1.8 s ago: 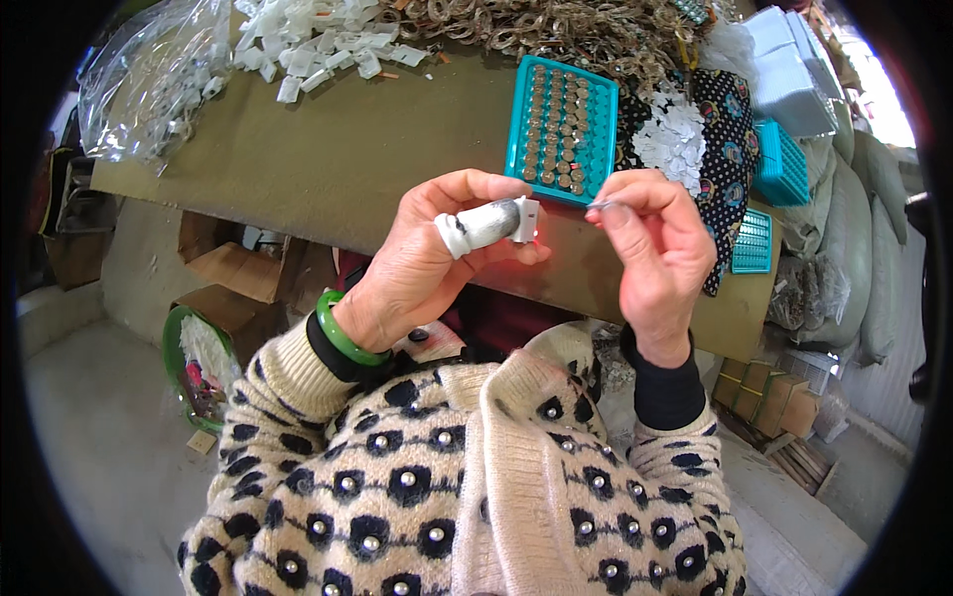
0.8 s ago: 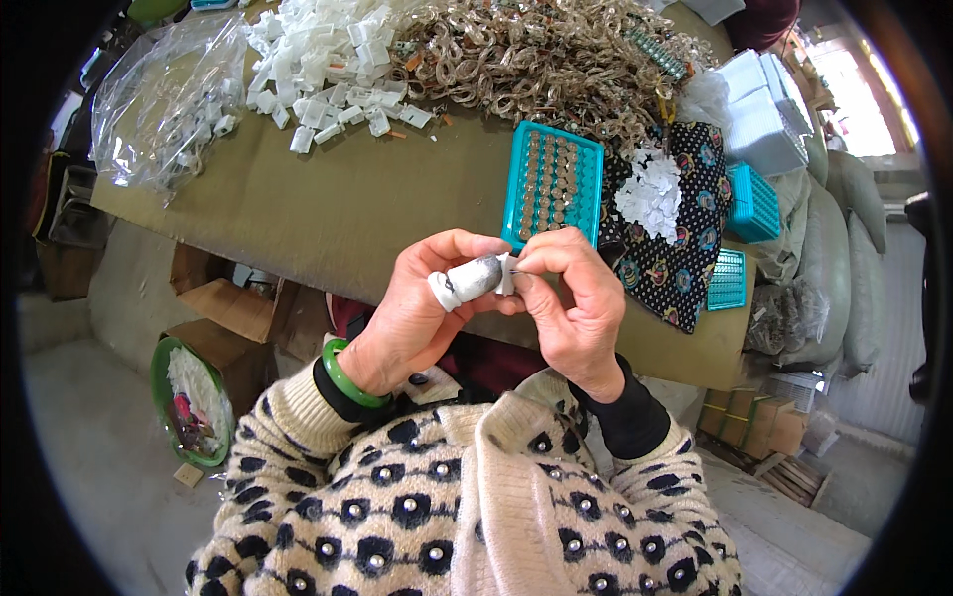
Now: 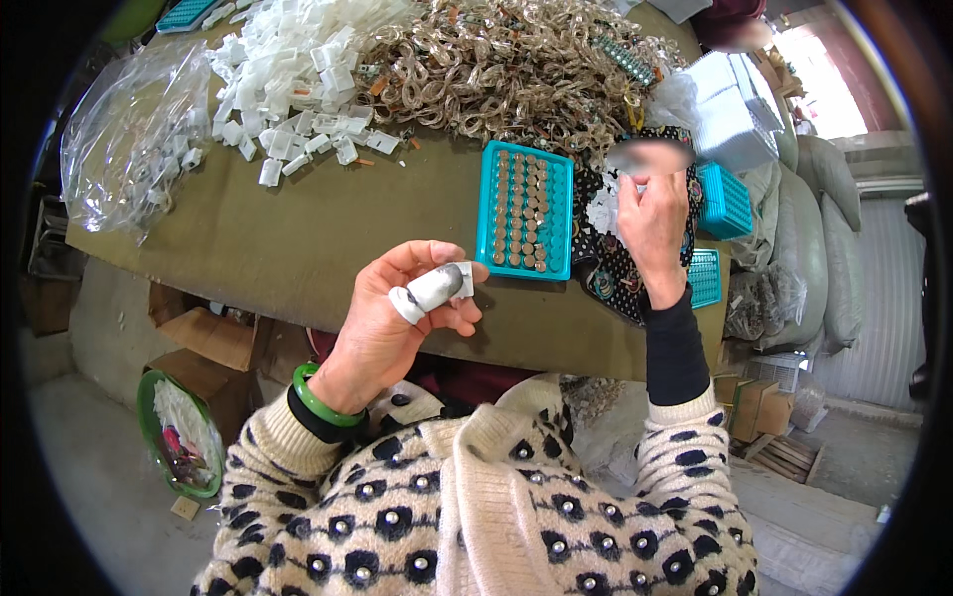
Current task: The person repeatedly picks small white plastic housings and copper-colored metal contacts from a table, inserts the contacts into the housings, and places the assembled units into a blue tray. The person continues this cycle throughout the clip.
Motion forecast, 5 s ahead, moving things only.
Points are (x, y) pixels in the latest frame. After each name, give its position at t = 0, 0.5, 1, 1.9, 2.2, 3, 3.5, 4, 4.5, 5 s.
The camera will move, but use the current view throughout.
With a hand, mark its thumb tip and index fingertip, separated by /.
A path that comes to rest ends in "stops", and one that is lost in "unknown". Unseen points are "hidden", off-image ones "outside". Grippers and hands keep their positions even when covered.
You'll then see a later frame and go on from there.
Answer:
small white plastic housing: (463, 279) (457, 280) (459, 282) (397, 264) (386, 267) (414, 311) hidden hidden hidden hidden
hinged white plastic housing: hidden hidden hidden hidden hidden hidden hidden hidden (312, 166) (405, 218)
coiled copper wire with contact piece: hidden (627, 146) (620, 105) (459, 245) (453, 261) (452, 276) (462, 305) (436, 284) (422, 275) (455, 265)
left hand: (441, 267)/(456, 254) (445, 266)/(457, 254) (450, 268)/(460, 257) (456, 271)/(458, 230) (438, 274)/(438, 244) (410, 271)/(431, 268) (413, 289)/(437, 298) (375, 259)/(378, 244) (292, 182)/(284, 176) (369, 252)/(401, 200)
right hand: (628, 173)/(636, 150) (657, 128)/(651, 120) (672, 106)/(661, 99) (459, 246)/(456, 211) (460, 244)/(457, 226) (474, 274)/(468, 272) (486, 293)/(485, 296) (448, 293)/(450, 284) (432, 272)/(432, 264) (463, 258)/(464, 246)

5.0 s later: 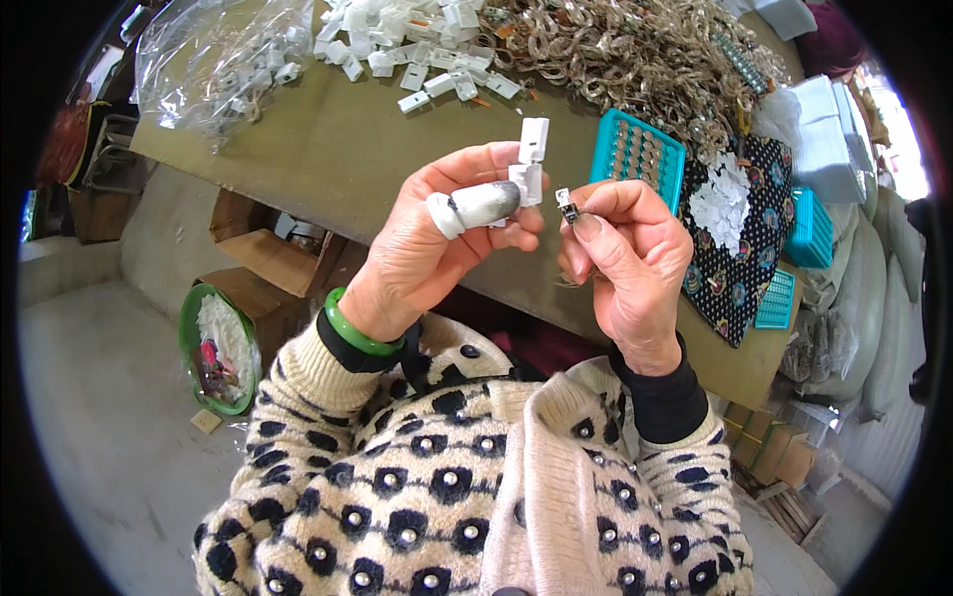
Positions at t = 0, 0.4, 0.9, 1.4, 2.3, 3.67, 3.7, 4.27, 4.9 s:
small white plastic housing: hidden (525, 200) (521, 202) (507, 220) (516, 219) (483, 213) (484, 214) (495, 227) (506, 242)
hinged white plastic housing: (529, 161) (572, 180) (567, 179) (551, 202) (555, 193) (524, 184) (525, 185) (519, 175) (565, 222)
coiled copper wire with contact piece: (570, 221) (598, 229) (578, 216) (566, 220) (592, 258) (585, 254) (585, 254) (539, 267) (531, 291)
left hand: (489, 185)/(523, 144) (540, 205)/(559, 165) (555, 217)/(553, 175) (548, 199)/(540, 175) (555, 210)/(541, 171) (524, 206)/(518, 182) (520, 206)/(518, 183) (515, 192)/(521, 172) (556, 247)/(561, 225)
right hand: (581, 215)/(583, 204) (611, 219)/(613, 215) (587, 230)/(591, 218) (578, 228)/(574, 223) (560, 240)/(574, 239) (560, 224)/(571, 222) (559, 225)/(571, 223) (559, 234)/(562, 219) (562, 246)/(564, 229)

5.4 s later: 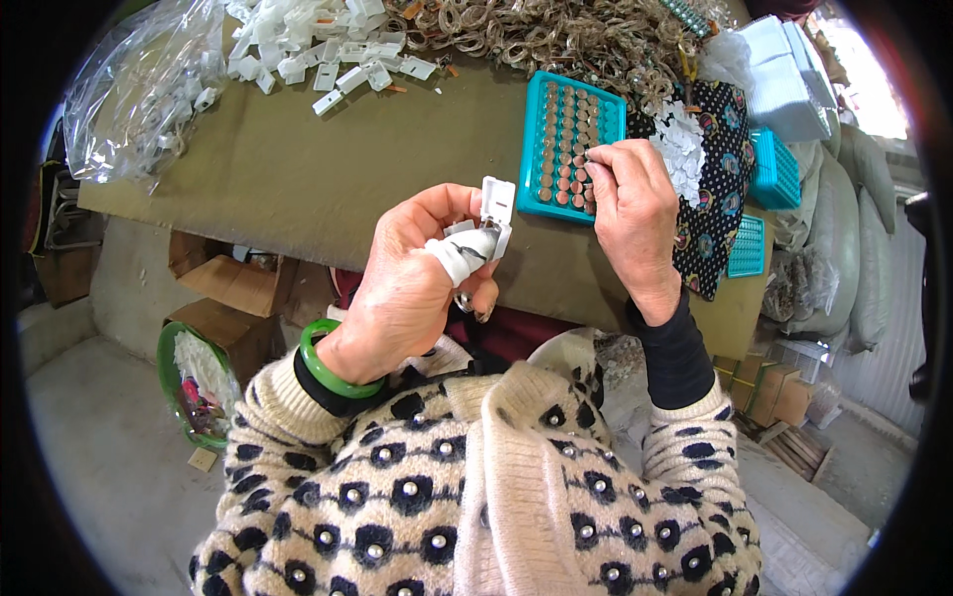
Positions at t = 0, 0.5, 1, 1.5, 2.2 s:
small white plastic housing: (459, 229) (460, 210) (461, 204) (458, 206) (443, 202)
hinged white plastic housing: (496, 215) (496, 200) (498, 194) (497, 194) (505, 171)
coiled copper wire with contact piece: (465, 301) (472, 284) (473, 279) (470, 280) (482, 259)
small metal button cell: hidden hidden (607, 109) (601, 120) (595, 125)
left hand: (491, 238)/(494, 220) (495, 216)/(490, 198) (492, 212)/(490, 195) (491, 208)/(491, 196) (493, 205)/(494, 164)
right hand: (593, 167)/(598, 159) (610, 99)/(602, 86) (620, 111)/(616, 106) (616, 119)/(605, 106) (602, 133)/(603, 120)

